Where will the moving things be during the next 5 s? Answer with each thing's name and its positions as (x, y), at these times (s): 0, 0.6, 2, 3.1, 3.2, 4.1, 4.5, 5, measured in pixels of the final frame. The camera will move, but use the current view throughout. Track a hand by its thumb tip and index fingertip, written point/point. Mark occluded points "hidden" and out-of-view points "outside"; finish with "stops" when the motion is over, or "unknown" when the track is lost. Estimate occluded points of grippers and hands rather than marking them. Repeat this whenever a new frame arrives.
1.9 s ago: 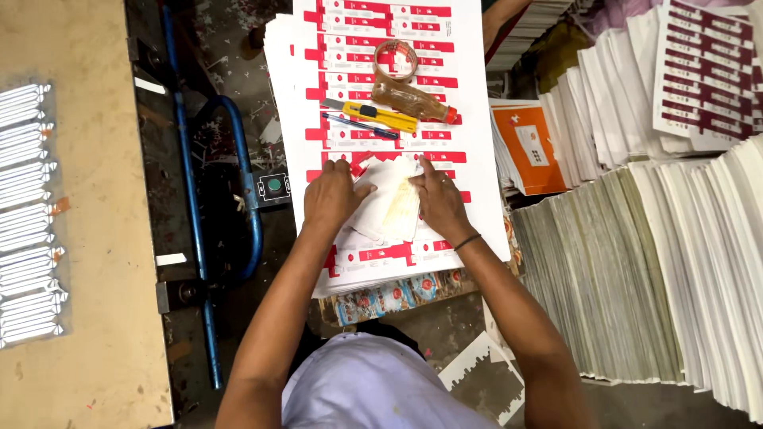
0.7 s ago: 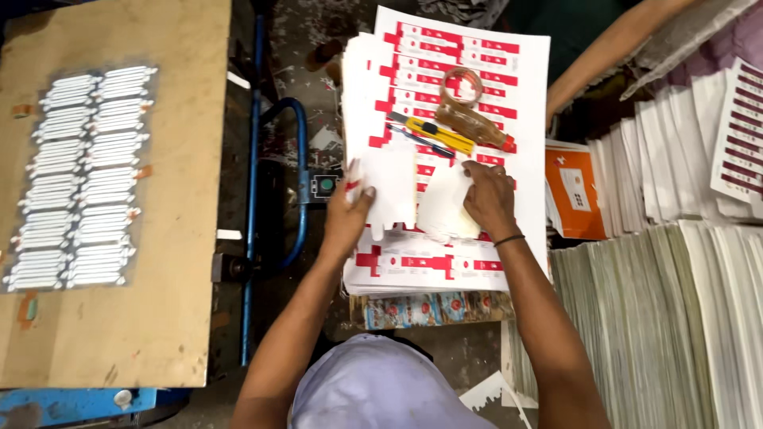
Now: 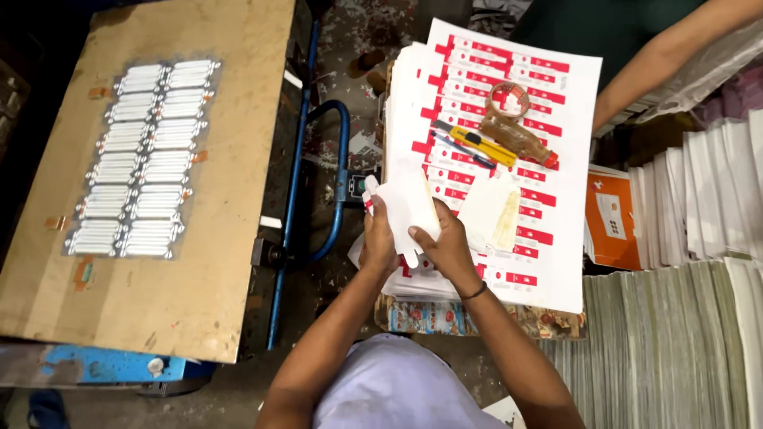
bundle of folded red and white cartons: (372, 205) (367, 213) (389, 210) (411, 215) (419, 194) (462, 188) (456, 188) (371, 186)
stack of flat white carton blanks: (491, 212) (491, 212) (491, 212) (491, 212) (491, 212) (498, 206) (497, 211) (473, 209)
white and red carton blank: (409, 212) (390, 211) (398, 215) hidden hidden hidden hidden hidden
white and red carton blank: hidden hidden hidden hidden hidden (478, 210) (474, 211) (409, 183)
left hand: (372, 196)/(395, 187) (393, 205)/(391, 198) (391, 201)/(405, 200) (421, 195)/(427, 208) (440, 191)/(437, 191) (462, 202)/(456, 188) (461, 199)/(451, 183) (398, 188)/(395, 170)
right hand: (413, 229)/(420, 199) (399, 247)/(416, 196) (409, 245)/(411, 215) (437, 244)/(450, 229) (483, 246)/(490, 232) (499, 252)/(507, 232) (498, 249)/(514, 222) (494, 235)/(506, 215)

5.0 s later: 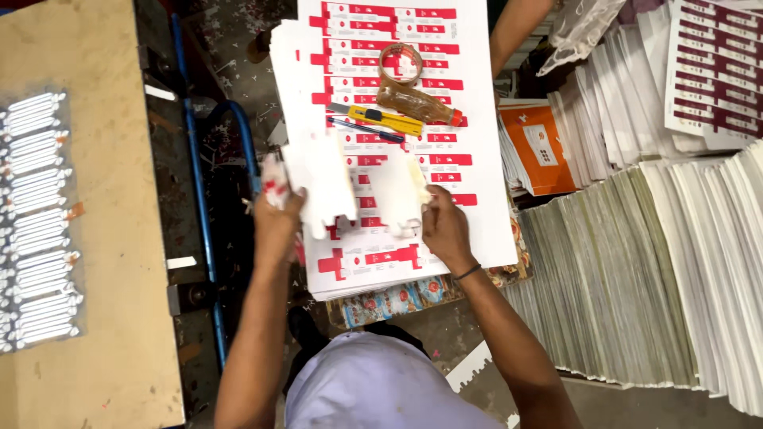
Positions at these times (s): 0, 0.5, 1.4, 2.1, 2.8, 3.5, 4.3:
bundle of folded red and white cartons: (278, 197) (317, 207) (322, 226) (329, 223) (340, 206) (348, 211) (353, 205)
stack of flat white carton blanks: (399, 191) (413, 194) (413, 194) (413, 194) (413, 194) (409, 217) (400, 203)
white and red carton blank: (320, 182) (356, 195) (354, 212) (355, 224) hidden hidden hidden
left hand: (308, 192)/(301, 172) (337, 209)/(334, 195) (348, 215)/(343, 203) (333, 211)/(338, 195) (365, 191)/(360, 197) (373, 203)/(367, 210) (384, 205)/(375, 191)
right hand: (427, 211)/(434, 189) (384, 216)/(401, 180) (354, 242)/(372, 188) (355, 235)/(370, 191) (446, 212)/(448, 202) (414, 175)/(420, 143) (411, 223)/(429, 183)

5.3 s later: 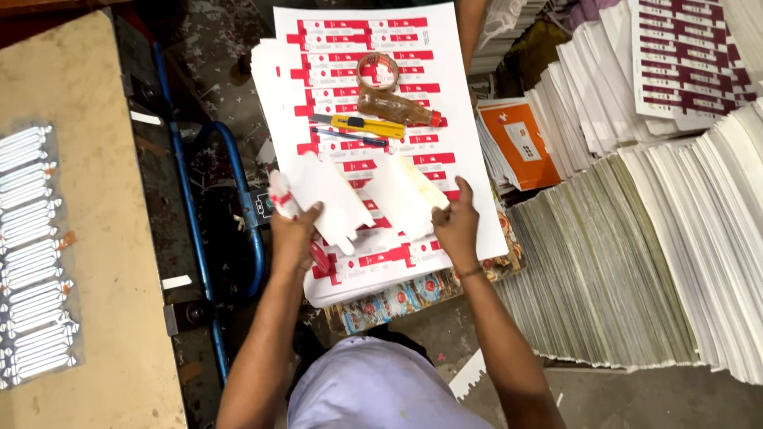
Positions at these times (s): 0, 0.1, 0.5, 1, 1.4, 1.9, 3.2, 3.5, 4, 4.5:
bundle of folded red and white cartons: (292, 214) (291, 212) (330, 213) (329, 222) (337, 214) (344, 220) (353, 218) (351, 211) (317, 208) (328, 208)
stack of flat white carton blanks: (408, 195) (404, 192) (410, 196) (404, 188) (404, 188) (404, 188) (406, 203) (403, 199) (414, 196) (450, 147)
white and red carton blank: (329, 200) (327, 198) (370, 212) (362, 215) (365, 215) (366, 215) hidden hidden hidden hidden
left hand: (323, 204)/(315, 189) (319, 205)/(312, 191) (356, 212)/(351, 199) (327, 209)/(352, 195) (352, 206)/(359, 202) (333, 201)/(351, 189) (377, 205)/(373, 206) (379, 205)/(375, 197) (342, 200)/(338, 192) (351, 204)/(348, 201)
right hand: (431, 211)/(454, 177) (432, 209)/(454, 172) (420, 207)/(437, 176) (374, 221)/(394, 180) (375, 223)/(390, 185) (370, 230)/(385, 188) (413, 199)/(420, 168) (425, 203)/(426, 173) (437, 204)/(444, 165) (438, 193)/(445, 166)

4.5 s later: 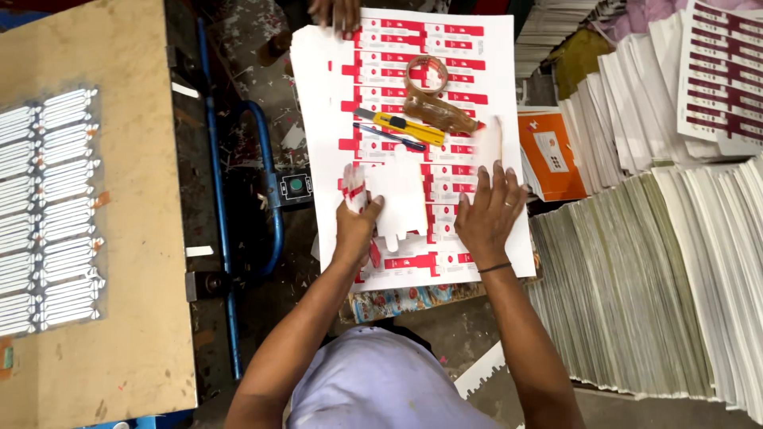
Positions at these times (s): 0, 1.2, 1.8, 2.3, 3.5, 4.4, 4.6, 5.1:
bundle of folded red and white cartons: (358, 203) (371, 216) (376, 213) (355, 210) (364, 223) (373, 225) (385, 219) (382, 217)
stack of flat white carton blanks: (489, 155) (482, 186) (482, 186) (482, 186) (451, 186) (430, 202) (429, 204) (413, 199)
white and red carton blank: (399, 200) (406, 214) (400, 213) hidden hidden hidden hidden hidden
left hand: (381, 202)/(378, 198) (397, 212)/(396, 208) (385, 210)/(386, 202) (367, 198)/(372, 193) (381, 204)/(381, 211) (394, 209)/(392, 208) (411, 211)/(405, 210) (408, 214)/(402, 210)
right hand: (468, 199)/(480, 173) (401, 231)/(416, 191) (394, 238)/(410, 196) (389, 242)/(387, 216) (478, 194)/(481, 177) (441, 213)/(448, 178) (450, 217)/(459, 181) (431, 231)/(455, 203)

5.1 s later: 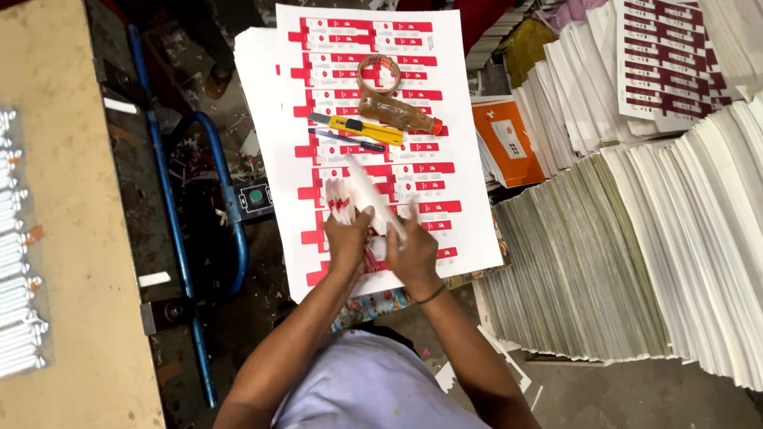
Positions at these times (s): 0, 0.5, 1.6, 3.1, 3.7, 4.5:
bundle of folded red and white cartons: (346, 217) (339, 215) (313, 210) (343, 230) (336, 219) (328, 217)
stack of flat white carton blanks: (374, 197) (386, 199) (393, 203) (403, 194) stops
white and red carton blank: hidden hidden hidden (374, 214) (370, 216) (355, 225)
left hand: (371, 212)/(365, 208) (365, 211)/(360, 204) (339, 207)/(338, 204) (359, 219)/(363, 222) (352, 208)/(354, 208) (341, 202)/(341, 205)
right hand: (396, 226)/(417, 196) (399, 226)/(431, 195) (423, 227)/(442, 195) (377, 232)/(398, 186) (372, 236)/(392, 191) (363, 244)/(349, 220)

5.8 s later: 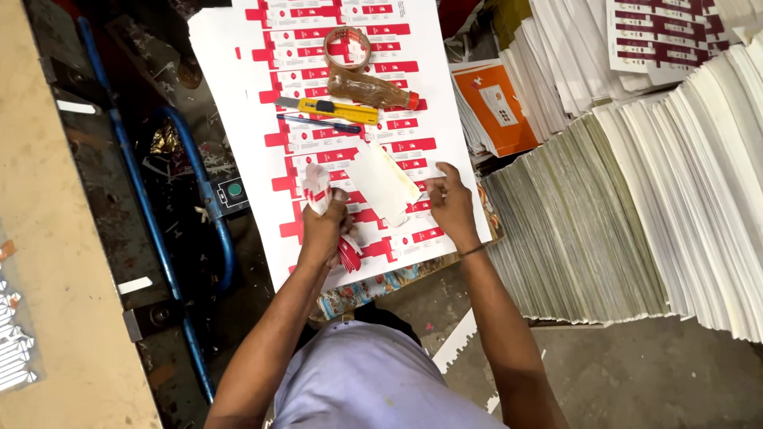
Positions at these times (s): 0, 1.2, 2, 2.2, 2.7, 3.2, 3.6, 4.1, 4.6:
bundle of folded red and white cartons: (327, 212) (303, 201) (243, 213) (238, 224) (257, 217) (294, 232) (291, 223) (299, 219) (293, 214)
stack of flat white carton blanks: (384, 184) (403, 169) (371, 191) (380, 178) (371, 184) (383, 185) stops
white and red carton blank: hidden (353, 181) (290, 192) (289, 199) (309, 194) (325, 208) (322, 211) (324, 213) hidden
left hand: (344, 194)/(344, 204) (331, 195)/(324, 191) (273, 204)/(272, 203) (264, 210)/(263, 211) (285, 212)/(285, 211) (302, 217)/(311, 214) (306, 206)/(307, 198) (311, 208)/(310, 197) (306, 193)/(309, 191)
right hand: (434, 187)/(440, 164) (434, 185)/(424, 163) (391, 200)/(394, 171) (396, 195)/(382, 172) (376, 200)/(367, 173) (334, 224)/(342, 175) (323, 237)/(338, 186) (331, 232)/(337, 196) (380, 213)/(399, 185)

